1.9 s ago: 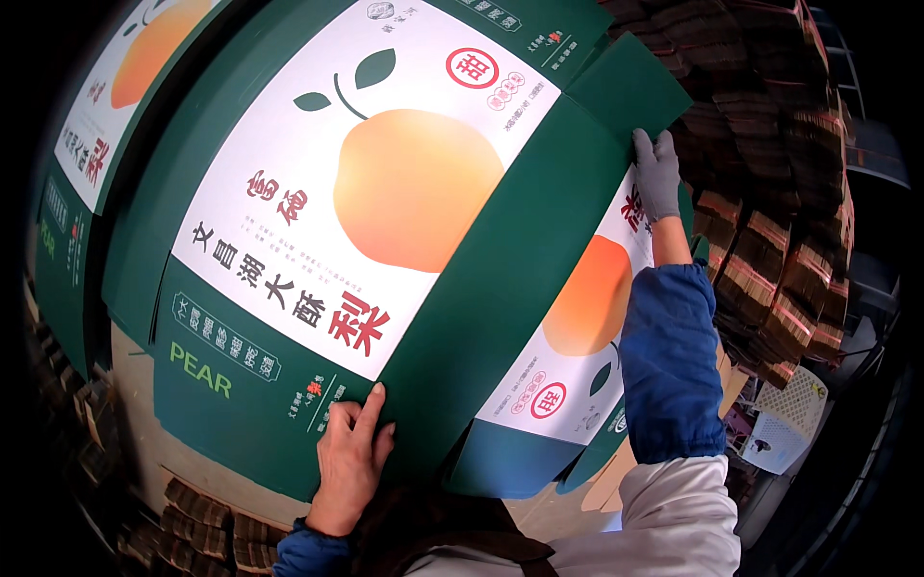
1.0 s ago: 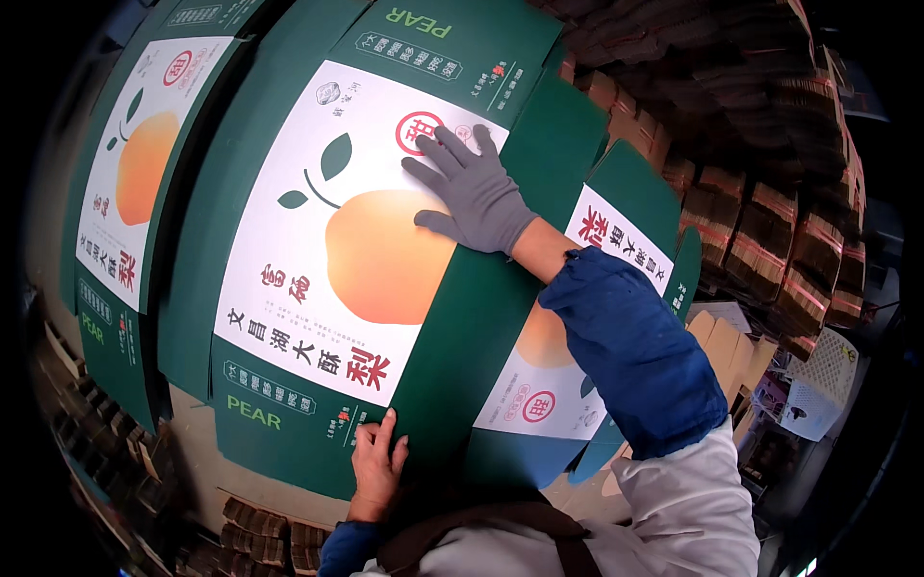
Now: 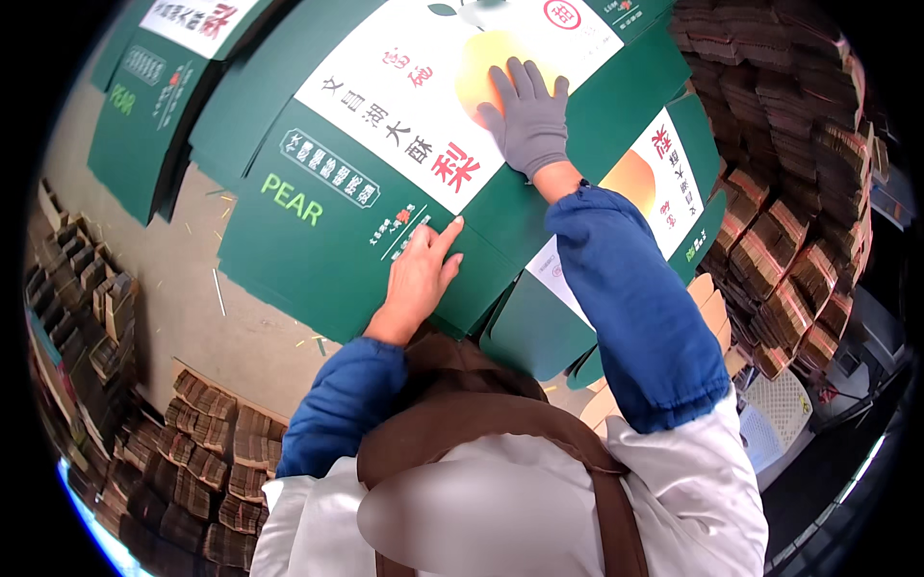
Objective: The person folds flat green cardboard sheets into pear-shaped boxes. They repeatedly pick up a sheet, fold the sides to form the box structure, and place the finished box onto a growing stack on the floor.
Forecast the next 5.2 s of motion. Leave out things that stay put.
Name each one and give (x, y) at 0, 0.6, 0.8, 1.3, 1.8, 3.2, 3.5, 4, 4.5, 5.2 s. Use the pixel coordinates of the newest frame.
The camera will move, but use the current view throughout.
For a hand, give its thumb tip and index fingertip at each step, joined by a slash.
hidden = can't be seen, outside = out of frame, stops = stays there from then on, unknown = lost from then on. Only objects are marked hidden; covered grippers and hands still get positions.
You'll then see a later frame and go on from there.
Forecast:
green carton sheet with PEAR lettering: (202, 17) (202, 17) (202, 17) outside outside (481, 55) stops
green pear-print carton sheet with brown back: hidden hidden hidden hidden hidden (676, 394) (657, 367) (663, 378) (672, 370) (756, 308)
left hand: (457, 259)/(459, 222) (193, 156)/(161, 127) (196, 156)/(179, 120) (156, 142)/(141, 119) (178, 201)/(147, 193) (276, 216)/(264, 190) (461, 275)/(477, 242) (444, 266)/(466, 221) (474, 291)/(483, 242) (648, 208)/(610, 208)
right hand: (484, 107)/(499, 70) (442, 174)/(460, 130) (447, 161)/(470, 119) (260, 36)/(268, 46) (375, 44)/(380, 55) (610, 344)/(624, 345) (601, 419)/(598, 424) (619, 411)/(617, 419) (664, 439)/(662, 435) (615, 330)/(621, 324)

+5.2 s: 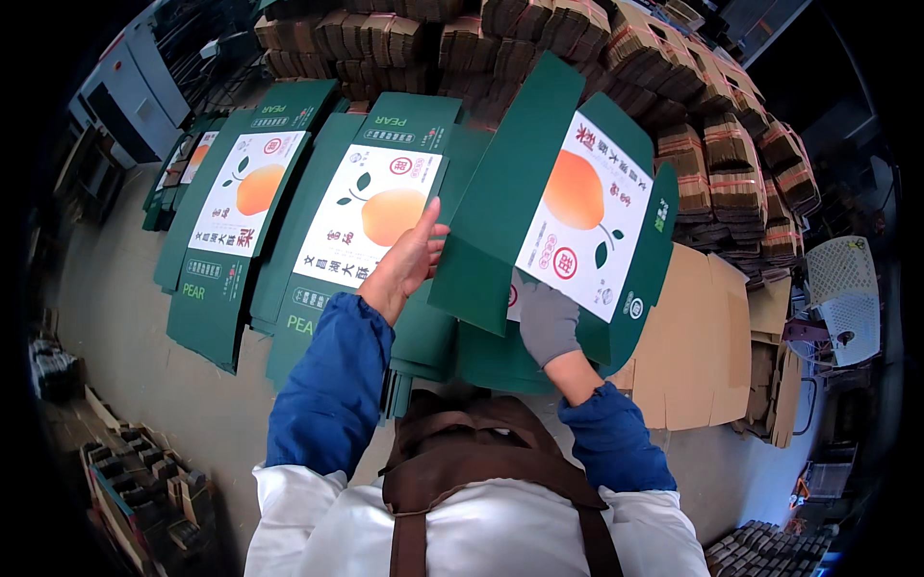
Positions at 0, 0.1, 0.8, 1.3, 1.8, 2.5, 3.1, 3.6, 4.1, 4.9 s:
green pear-print carton sheet with brown back: (570, 195) (533, 219) (512, 244) (515, 253) (530, 250) (535, 249) (536, 247) (514, 250) stops
left hand: (439, 212)/(448, 233) (435, 255)/(426, 260) (423, 342)/(414, 338) (406, 330)/(395, 309) stops
right hand: (532, 304)/(534, 298) (502, 322)/(504, 314) (502, 154)/(512, 166) (513, 135)/(521, 133) (507, 132)/(518, 131) (507, 134)/(518, 134) (507, 136)/(518, 137) (503, 143)/(512, 143) (496, 143)/(506, 145) (495, 148)/(510, 140)

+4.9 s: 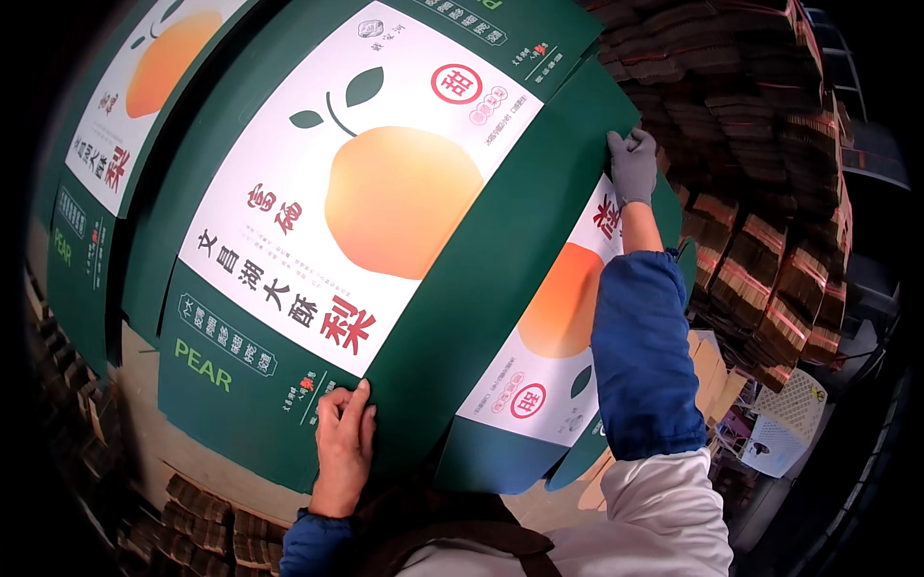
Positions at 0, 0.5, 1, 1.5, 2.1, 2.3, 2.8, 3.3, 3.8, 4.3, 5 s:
green pear-print carton sheet with brown back: (556, 303) (546, 311) stops
green carton sheet with PEAR lettering: (144, 84) (144, 84) (144, 84) (144, 84) (144, 84) (144, 84) (144, 84) (172, 67) (319, 212) (386, 177) (296, 96)
green pear-print carton sheet with brown back: (707, 375) (707, 375) (707, 375) (707, 375) (707, 375) (707, 375) (707, 375) (707, 375) (707, 375) (707, 375) (657, 443)
left hand: (370, 410)/(365, 382) (364, 414)/(359, 387) (374, 404)/(364, 378) (343, 361)/(331, 326) (313, 293)/(310, 256) (310, 292)/(307, 253) (306, 306)/(302, 267) (162, 178)/(145, 132) (331, 409)/(317, 367) (404, 365)/(391, 318) (343, 272)/(346, 231)
right hand: (615, 132)/(637, 131) (450, 128)/(457, 77) (414, 165)/(417, 110) (415, 171)/(430, 122) (331, 304)/(343, 252) (316, 329)/(321, 272) (466, 94)/(488, 59) (301, 380)/(297, 329) (362, 310)/(379, 300) (432, 270)/(453, 261) (599, 494)/(591, 501)

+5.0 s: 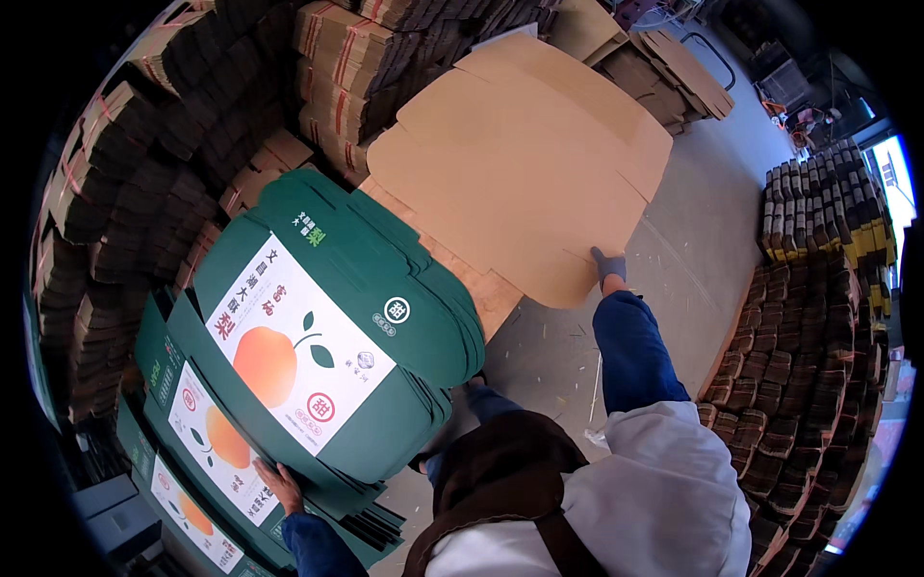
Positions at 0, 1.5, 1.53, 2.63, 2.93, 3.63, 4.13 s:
green pear-print carton sheet with brown back: (520, 170) (137, 403) (151, 414) (236, 393) (263, 366) (270, 348) (270, 350)
left hand: (276, 464)/(256, 457) (208, 540)/(208, 502) (213, 544)/(215, 507) (303, 525)/(300, 527) (311, 501)/(303, 503) (316, 501)/(293, 492) (320, 502)/(294, 490)
right hand: (593, 245)/(608, 250) (363, 453)/(314, 458) (368, 451)/(322, 456) (150, 317)/(162, 308) (166, 297)/(175, 286) (174, 297)/(184, 289) (175, 296)/(185, 288)

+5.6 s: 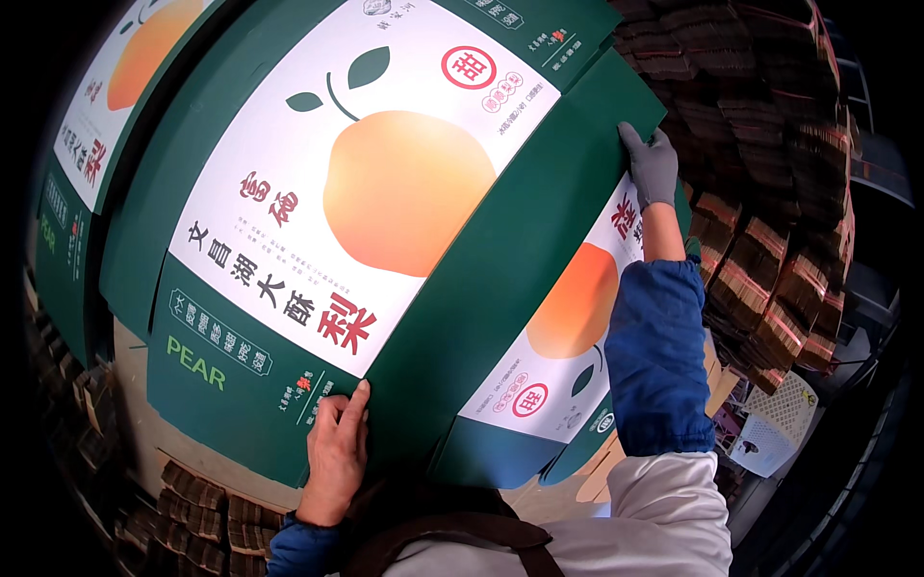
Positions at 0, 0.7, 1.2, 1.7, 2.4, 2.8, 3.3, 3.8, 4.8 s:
green carton sheet with PEAR lettering: (123, 79) (123, 79) (123, 79) (123, 79) (123, 79) (111, 81) (127, 184) (344, 228) (368, 188)
green pear-print carton sheet with brown back: (599, 476) (599, 476) (599, 476) (599, 476) (599, 476) (599, 476) (599, 476) (599, 476) (651, 427)
left hand: (361, 418)/(366, 385) (360, 418)/(364, 386) (365, 407)/(368, 377) (365, 412)/(370, 381) (372, 396)/(360, 379) (120, 259)/(96, 223) (196, 411)/(180, 376) (342, 464)/(342, 442) (265, 355)/(242, 314)
right hand: (625, 126)/(638, 126) (617, 125)/(632, 125) (421, 194)/(429, 124) (519, 57)/(527, 25) (350, 303)/(356, 250) (344, 308)/(356, 254) (288, 236)/(316, 199) (459, 269)/(463, 259) (609, 472)/(612, 477)

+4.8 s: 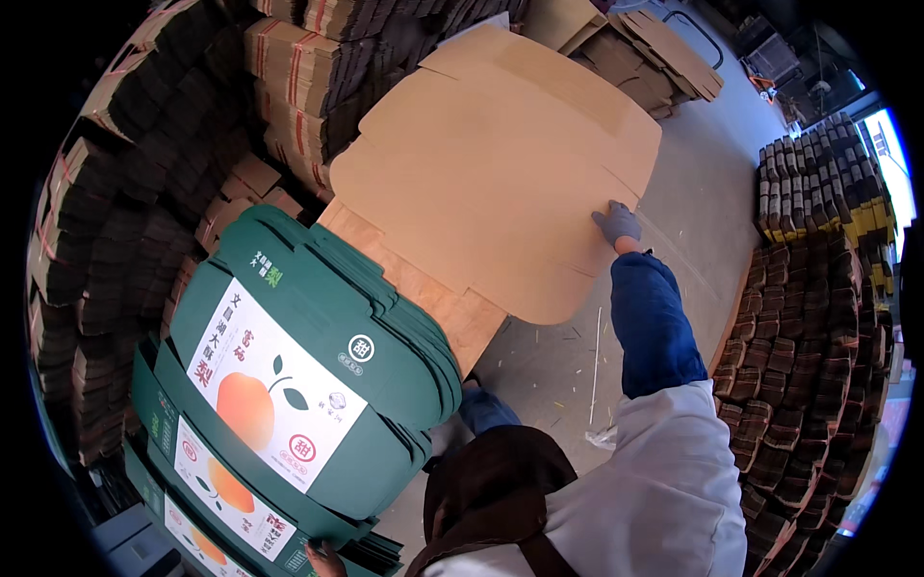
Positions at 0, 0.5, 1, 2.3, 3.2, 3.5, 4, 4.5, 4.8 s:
green carton sheet with PEAR lettering: (231, 490) (252, 527) stops
green pear-print carton sheet with brown back: (494, 173) (498, 175) (539, 111) (234, 439) (245, 454) stops
left hand: (328, 540)/(313, 539) (323, 532)/(311, 533) (325, 520)/(309, 525) (321, 544)/(314, 537) (328, 532)/(311, 529) (336, 527)/(311, 523) stops
right hand: (591, 215)/(609, 203) (596, 202)/(615, 200) (660, 42)/(659, 46) (223, 249)/(238, 233) (161, 312)/(163, 301) (165, 324)/(166, 315) (167, 337)/(168, 328) stops

